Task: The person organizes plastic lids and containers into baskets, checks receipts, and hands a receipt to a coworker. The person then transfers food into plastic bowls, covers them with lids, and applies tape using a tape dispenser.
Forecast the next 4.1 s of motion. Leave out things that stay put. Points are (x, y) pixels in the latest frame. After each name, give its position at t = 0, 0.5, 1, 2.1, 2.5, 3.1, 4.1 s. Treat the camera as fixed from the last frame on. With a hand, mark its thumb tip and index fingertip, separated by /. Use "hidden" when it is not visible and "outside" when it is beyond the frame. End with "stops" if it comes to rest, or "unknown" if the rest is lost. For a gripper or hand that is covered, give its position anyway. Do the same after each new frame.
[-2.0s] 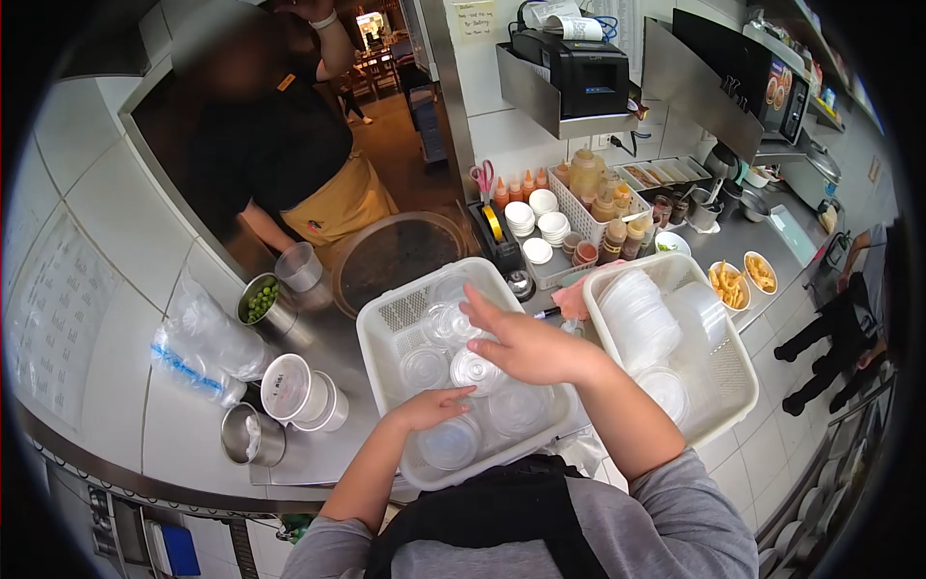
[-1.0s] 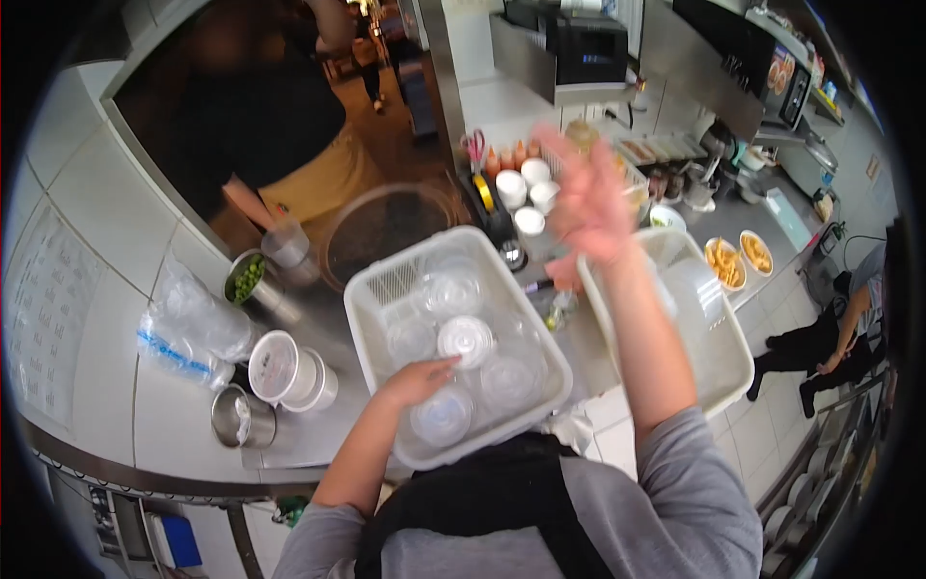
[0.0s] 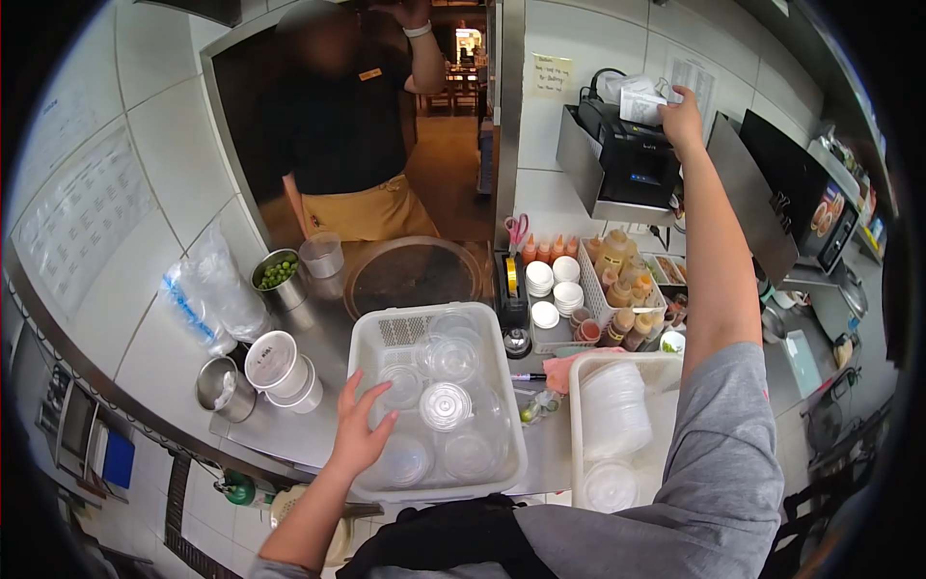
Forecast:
white paper receipt: (642, 107) (649, 234) (651, 312) (633, 8) outside outside hidden
white paper receipt: hidden (643, 109) (643, 109) (643, 109) (643, 109) (643, 109) (607, 112)
white paper receipt: hidden hidden (639, 256) (310, 301) (319, 347) (339, 383) (374, 381)
white paper receipt: hidden hidden (606, 164) (348, 341) (353, 386) (367, 416) (406, 414)
left hand: (393, 418)/(386, 386) (567, 198)/(619, 217) (616, 209)/(631, 199) (300, 317)/(306, 293) (312, 364)/(311, 338) (335, 397)/(333, 374) (365, 392)/(347, 360)
right hand: (657, 100)/(673, 88) (677, 240)/(675, 216) (684, 316)/(671, 307) (661, 27)/(651, 19) outside unknown

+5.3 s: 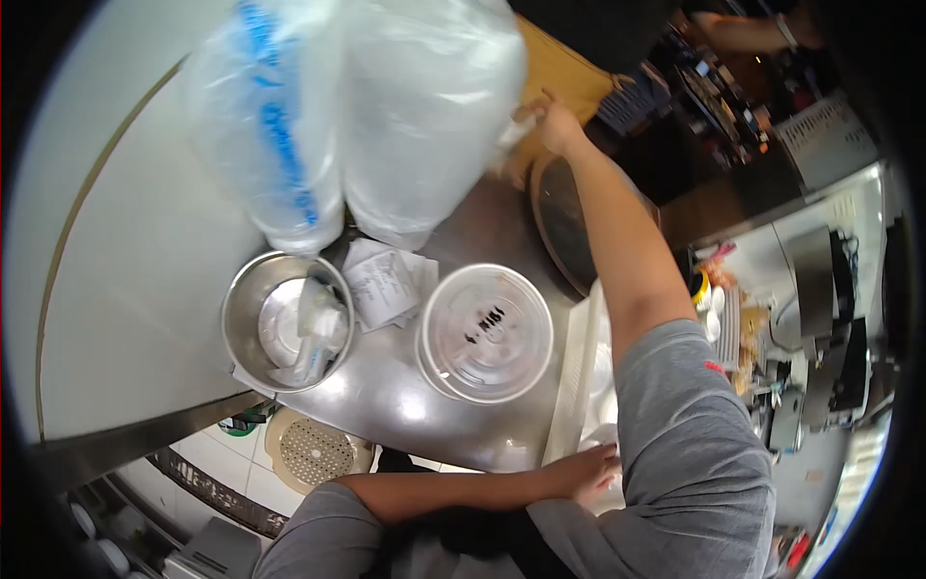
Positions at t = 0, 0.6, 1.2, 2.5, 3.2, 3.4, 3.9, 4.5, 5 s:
white paper receipt: (515, 133) (526, 114) (526, 114) (526, 114) (526, 114) (526, 114) (526, 114) hidden hidden
white paper receipt: hidden (670, 423) (766, 466) (781, 471) (801, 484) (798, 487) (785, 364) (547, 127) (542, 148)
white paper receipt: hidden (698, 457) (732, 494) (724, 510) (728, 515) (738, 516) (731, 510) (704, 474) (729, 486)
left hand: (609, 481)/(623, 472) (674, 438)/(681, 417) (755, 465)/(771, 420) (763, 476)/(789, 440) (781, 492)/(806, 456) (778, 493)/(808, 460) (749, 361)/(769, 314) (519, 113)/(524, 91) (671, 151)/(664, 141)
right hand: (541, 120)/(524, 110) (702, 446)/(690, 437) (727, 479)/(741, 464) (719, 498)/(712, 495) (726, 511)/(724, 502) (734, 517)/(735, 507) (736, 514)/(733, 505) (698, 481)/(691, 473) (721, 492)/(716, 481)

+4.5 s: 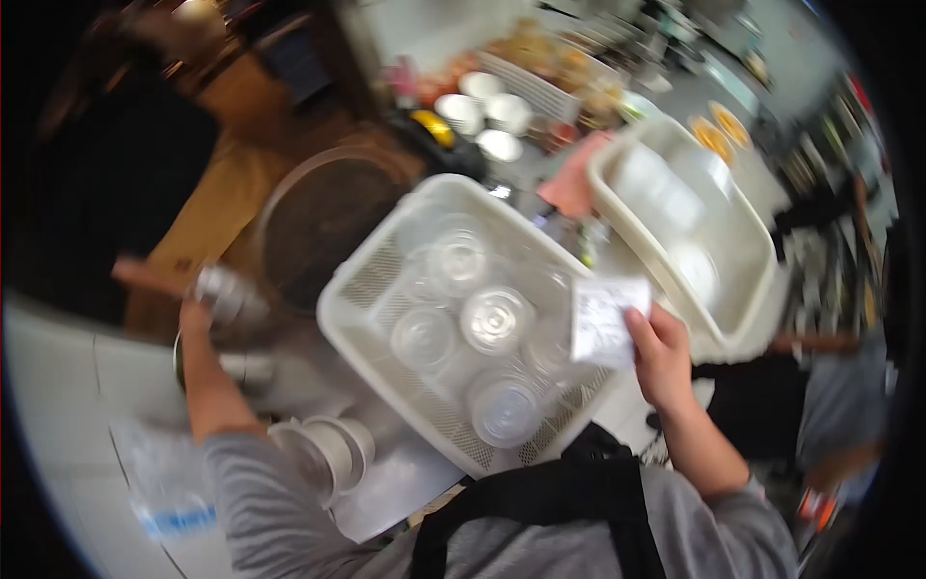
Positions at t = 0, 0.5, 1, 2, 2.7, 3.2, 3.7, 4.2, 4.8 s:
white paper receipt: (609, 320) (635, 320) (744, 400) (838, 387) (833, 396) (831, 384) (802, 497) stops
white paper receipt: hidden hidden (729, 451) (796, 343) (833, 335) (856, 363) (826, 393) (791, 383) hidden
left hand: (207, 298)/(195, 282) (216, 202)/(212, 201) (727, 435)/(725, 402) (787, 353)/(789, 332) (825, 368)/(826, 298) (849, 388)/(860, 317) (817, 402)/(835, 345) (778, 388)/(790, 378) (826, 344)/(837, 339)
right hand: (626, 316)/(613, 311) (660, 317)/(638, 307) (754, 399)/(737, 396) (842, 400)/(847, 383) (832, 408)/(842, 392) (832, 394)/(836, 380) (795, 432)/(804, 407) (797, 399)/(791, 385) unknown

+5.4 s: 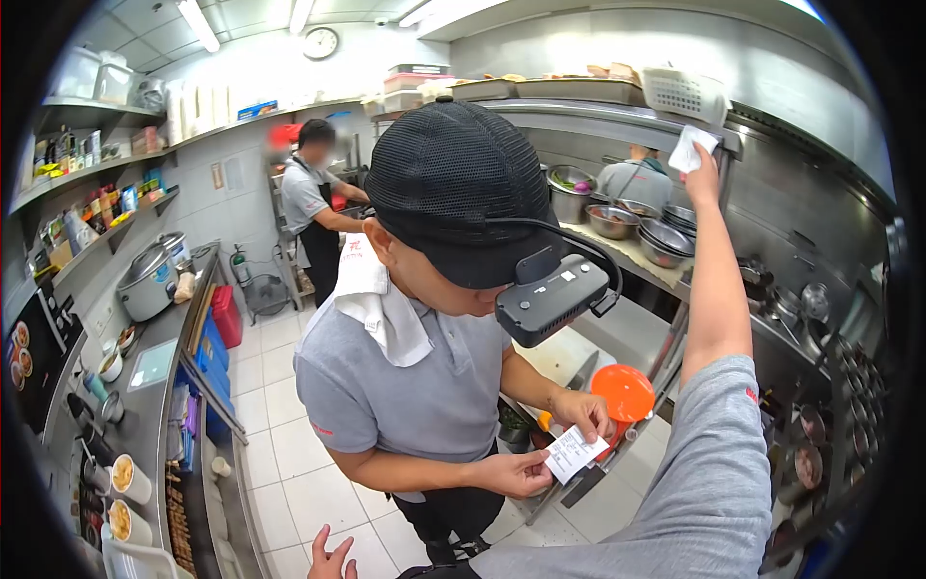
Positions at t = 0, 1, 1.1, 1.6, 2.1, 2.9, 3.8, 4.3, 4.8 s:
left hand: (351, 552)/(351, 531) outside outside unknown
right hand: (695, 170)/(695, 140) (494, 535)/(491, 526) outside/(453, 569) outside (150, 562)/(150, 550) outside (123, 561)/(119, 555) (123, 507)/(122, 498) (119, 500)/(120, 494)

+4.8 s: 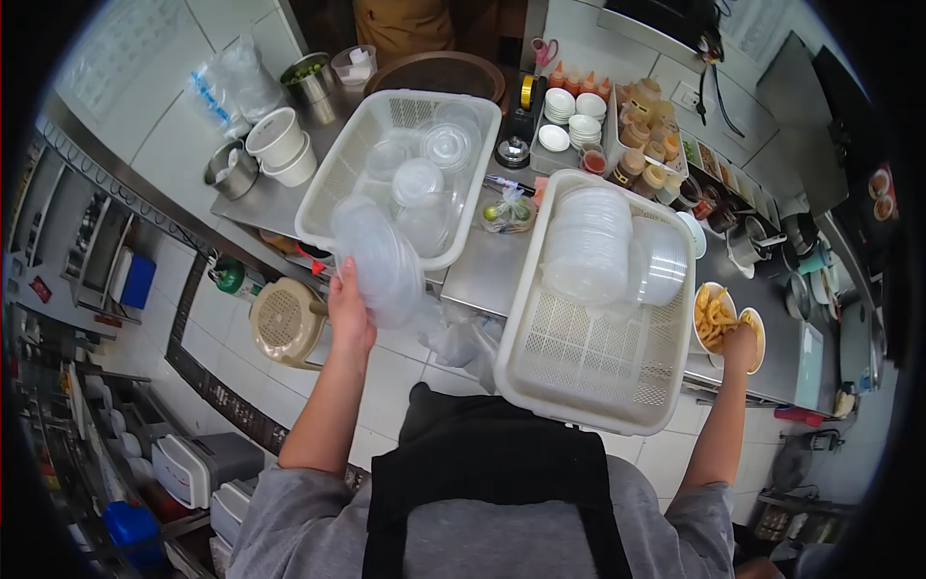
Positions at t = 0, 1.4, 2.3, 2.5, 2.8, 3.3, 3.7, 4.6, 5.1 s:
white paper bowl of fried food: (715, 317) (269, 144) (277, 186) (261, 174) stops
white paper bowl of fried food: (751, 339) (307, 100) (318, 137) stops
clear round plastic lid: (376, 261) (269, 157) (233, 191) (241, 190) (249, 173) (241, 160) (240, 184) (241, 194) (285, 212)
clear round plastic lid: (380, 265) (265, 154) (227, 189) (236, 188) (245, 171) (242, 162) (242, 191) (254, 196) (272, 196)
left hand: (346, 261)/(357, 258) (242, 160)/(267, 155) (218, 180)/(231, 178) (222, 175)/(238, 173) (226, 168)/(239, 161) (232, 167)/(243, 158) (232, 189)/(241, 184) (242, 217)/(260, 209) (271, 212)/(293, 213)
right hand: (734, 329)/(738, 331) (295, 105)/(282, 102) (289, 161)/(293, 154) (264, 152)/(269, 146) (252, 163)/(257, 167) (248, 138)/(252, 119) (248, 162)/(253, 152) (255, 155)/(256, 143) (285, 161)/(293, 155)

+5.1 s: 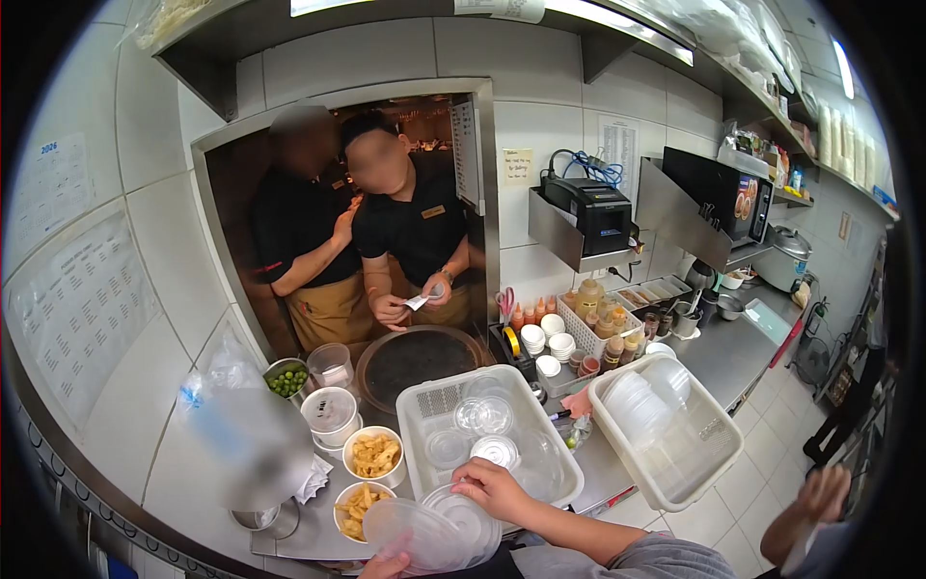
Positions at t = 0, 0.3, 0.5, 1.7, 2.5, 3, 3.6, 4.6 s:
clear round plastic lid: (414, 536) (423, 519) (424, 508) (244, 514) (310, 512) (301, 506) stops
clear round plastic lid: (460, 524) (462, 528) (467, 534) (384, 532) (417, 508) (412, 541) (416, 531) (381, 514)
left hand: (398, 541)/(412, 533) (400, 526)/(418, 520) (401, 515)/(422, 503) (259, 536)/(245, 519) (348, 539)/(338, 502) (366, 482)/(351, 480) (346, 482)/(344, 482) (354, 519)/(358, 511)
right hand: (453, 491)/(454, 482) (459, 487)/(452, 479) (448, 495)/(438, 485) (385, 497)/(385, 496) (401, 474)/(400, 475) (399, 510)/(398, 510) (402, 500)/(401, 499) (381, 482)/(378, 482)

